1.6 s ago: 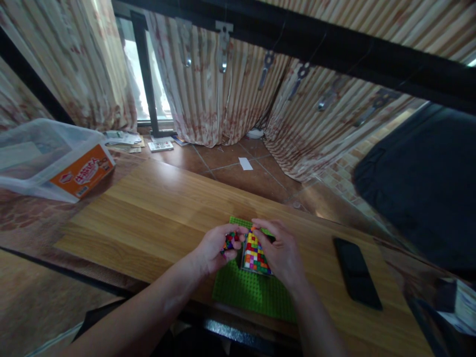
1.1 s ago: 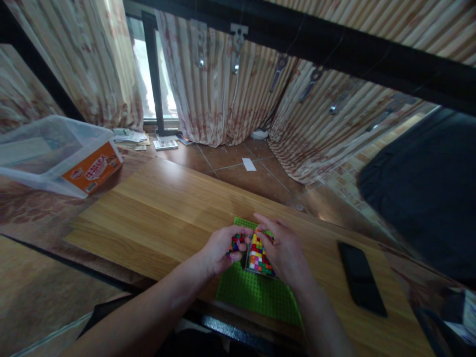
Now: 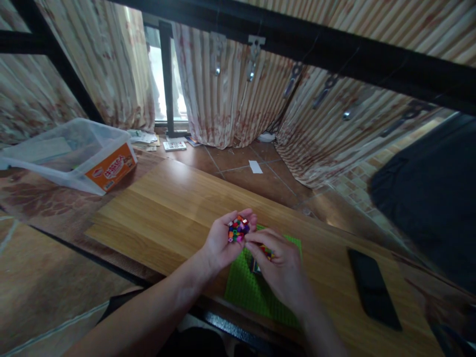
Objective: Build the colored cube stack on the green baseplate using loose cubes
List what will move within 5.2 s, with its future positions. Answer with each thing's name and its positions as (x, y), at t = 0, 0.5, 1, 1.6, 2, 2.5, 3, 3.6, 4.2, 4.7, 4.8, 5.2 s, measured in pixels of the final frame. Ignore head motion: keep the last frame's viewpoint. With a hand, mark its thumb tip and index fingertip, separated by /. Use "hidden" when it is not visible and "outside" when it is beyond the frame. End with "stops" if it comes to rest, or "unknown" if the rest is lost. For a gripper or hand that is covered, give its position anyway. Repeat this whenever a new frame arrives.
handful of small colored cubes: (238, 230) (240, 231) (241, 231) (243, 236) (245, 240) (246, 245) (241, 239) (243, 240) (243, 243) (245, 243) (245, 244) (247, 248)
small green cube: hidden (239, 241) (241, 241) (260, 232) (259, 233) (260, 232) hidden hidden hidden hidden hidden hidden
left hand: (240, 214)/(249, 212) (243, 215)/(254, 215) (243, 216)/(255, 216) (262, 227)/(256, 241) (263, 232)/(257, 242) (262, 233)/(259, 242) (253, 227)/(254, 233) (253, 228)/(255, 235) (255, 230)/(256, 238) (258, 231)/(258, 239) (259, 231)/(259, 239) (265, 233)/(261, 244)
right hand: (247, 244)/(241, 241) (244, 243)/(240, 245) (247, 243)/(244, 244) (261, 236)/(256, 233) (262, 236)/(256, 236) (267, 233)/(259, 227) (282, 230)/(277, 230) (270, 234)/(266, 234) (268, 234)/(265, 236) (286, 228)/(279, 225) (285, 228)/(279, 224) (264, 237)/(259, 233)

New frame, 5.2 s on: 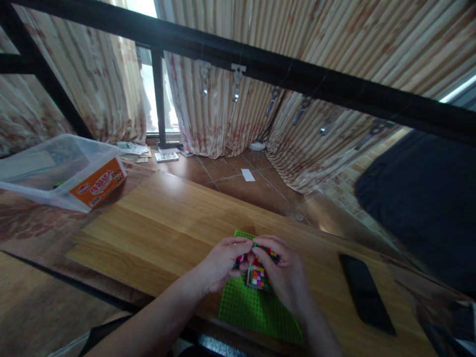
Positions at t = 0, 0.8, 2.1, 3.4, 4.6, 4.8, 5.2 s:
handful of small colored cubes: (240, 261) hidden hidden (236, 248) (242, 255) (243, 256) (238, 255)
small red cube: hidden hidden hidden hidden (255, 241) (255, 244) (269, 241)
left hand: (257, 245)/(253, 256) (257, 243)/(263, 246) (261, 243)/(265, 248) (238, 219)/(253, 239) (255, 239)/(251, 252) (256, 240)/(253, 254) (252, 238)/(250, 250)
right hand: (256, 249)/(251, 245) (272, 246)/(262, 241) (266, 247)/(260, 235) (263, 240)/(258, 237) (258, 244)/(255, 242) (258, 245)/(254, 246) (271, 243)/(266, 242)

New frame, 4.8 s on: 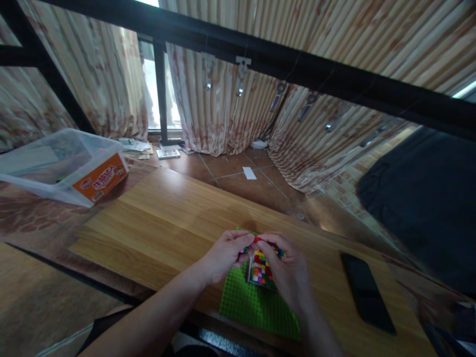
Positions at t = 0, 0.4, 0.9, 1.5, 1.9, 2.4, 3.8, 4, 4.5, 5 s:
handful of small colored cubes: (245, 252) (239, 250) (237, 246) (238, 248) (241, 249) (245, 254) (245, 250) (245, 250) (237, 245) (241, 249)
small red cube: (257, 240) (271, 237) (270, 246) (267, 246) (267, 246) hidden hidden hidden (271, 246) (271, 246)
left hand: (258, 236)/(254, 250) (253, 234)/(252, 246) (248, 233)/(249, 242) (250, 234)/(250, 243) (252, 236)/(251, 245) (261, 238)/(258, 249) (258, 237)/(260, 240) (258, 237)/(260, 240) (246, 228)/(254, 236) (246, 226)/(251, 244)
right hand: (260, 242)/(256, 242) (273, 240)/(267, 239) (273, 244)/(269, 248) (270, 244)/(266, 248) (268, 245)/(264, 247) (270, 241)/(265, 236) (272, 244)/(267, 247) (272, 244)/(266, 248) (279, 244)/(275, 238) (257, 246)/(250, 238)

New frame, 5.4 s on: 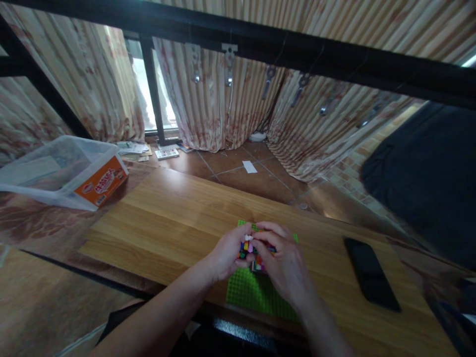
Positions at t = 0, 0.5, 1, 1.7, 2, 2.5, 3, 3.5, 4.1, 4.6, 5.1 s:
handful of small colored cubes: (246, 247) (245, 245) (244, 242) (244, 237) (243, 238) (244, 239) (246, 238) (249, 245) (248, 244) (245, 243) (240, 239)
small white cube: hidden hidden (254, 231) (252, 227) (252, 227) (252, 229) (254, 230) (260, 233) (261, 235) (271, 231) (283, 234)
left hand: (255, 225)/(253, 241) (264, 231)/(255, 247) (259, 228)/(255, 238) (256, 226)/(252, 234) (255, 226)/(252, 234) (256, 228)/(254, 235) (258, 230)/(256, 237) (264, 231)/(257, 243) (263, 233)/(257, 242) (261, 230)/(258, 239) (249, 229)/(253, 230)
right hand: (255, 239)/(249, 239) (259, 239)/(254, 240) (275, 233)/(272, 230) (277, 233)/(276, 233) (276, 234)/(275, 233) (275, 236)/(273, 234) (292, 225)/(285, 226) (258, 237)/(256, 235) (261, 238)/(258, 233) (274, 233)/(269, 231) (285, 233)/(281, 232)

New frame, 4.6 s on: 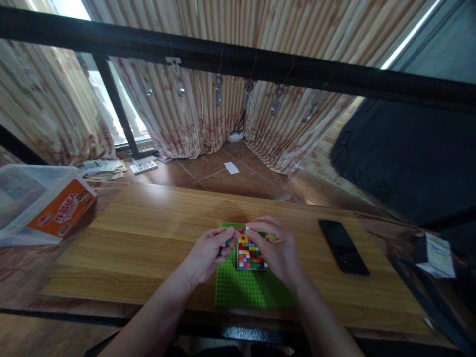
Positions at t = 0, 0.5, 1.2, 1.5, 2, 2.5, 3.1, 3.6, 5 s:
small white cube: (247, 229) (261, 229) stops
left hand: (237, 230)/(237, 239) (228, 230)/(233, 231) (228, 232)/(234, 232) (228, 235)/(235, 233) (226, 237)/(233, 231) (223, 226)/(232, 231) (227, 222)/(234, 239) (229, 226)/(234, 241) (236, 235)/(235, 240)
right hand: (249, 230)/(245, 229) (262, 228)/(259, 228) (256, 232)/(255, 233) (256, 232)/(254, 234) (258, 235)/(257, 227) (242, 236)/(237, 235) (227, 248)/(222, 248) (226, 249)/(225, 259) (259, 228)/(255, 228)

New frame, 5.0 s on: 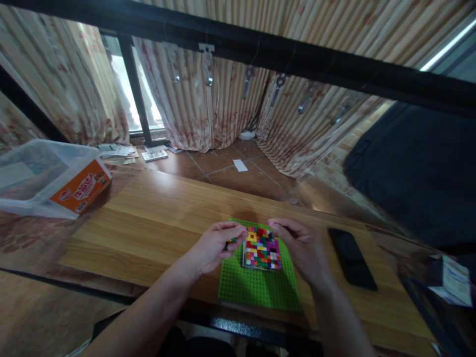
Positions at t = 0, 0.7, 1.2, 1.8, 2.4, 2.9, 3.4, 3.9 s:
small pink cube: hidden hidden hidden (246, 232) (251, 235) (289, 226) (276, 232) (275, 233)
left hand: (248, 231)/(246, 236) (245, 229)/(244, 235) (246, 230)/(245, 236) (249, 232)/(247, 237) (253, 236)/(249, 246) (237, 229)/(241, 229) (233, 232)/(239, 227) (238, 228)/(241, 227)
right hand: (271, 227)/(266, 227) (271, 232)/(268, 234) (269, 232)/(267, 235) (276, 232)/(274, 225) (253, 236)/(246, 236) (291, 227)/(287, 228) (277, 231)/(273, 235) (275, 233)/(270, 236)

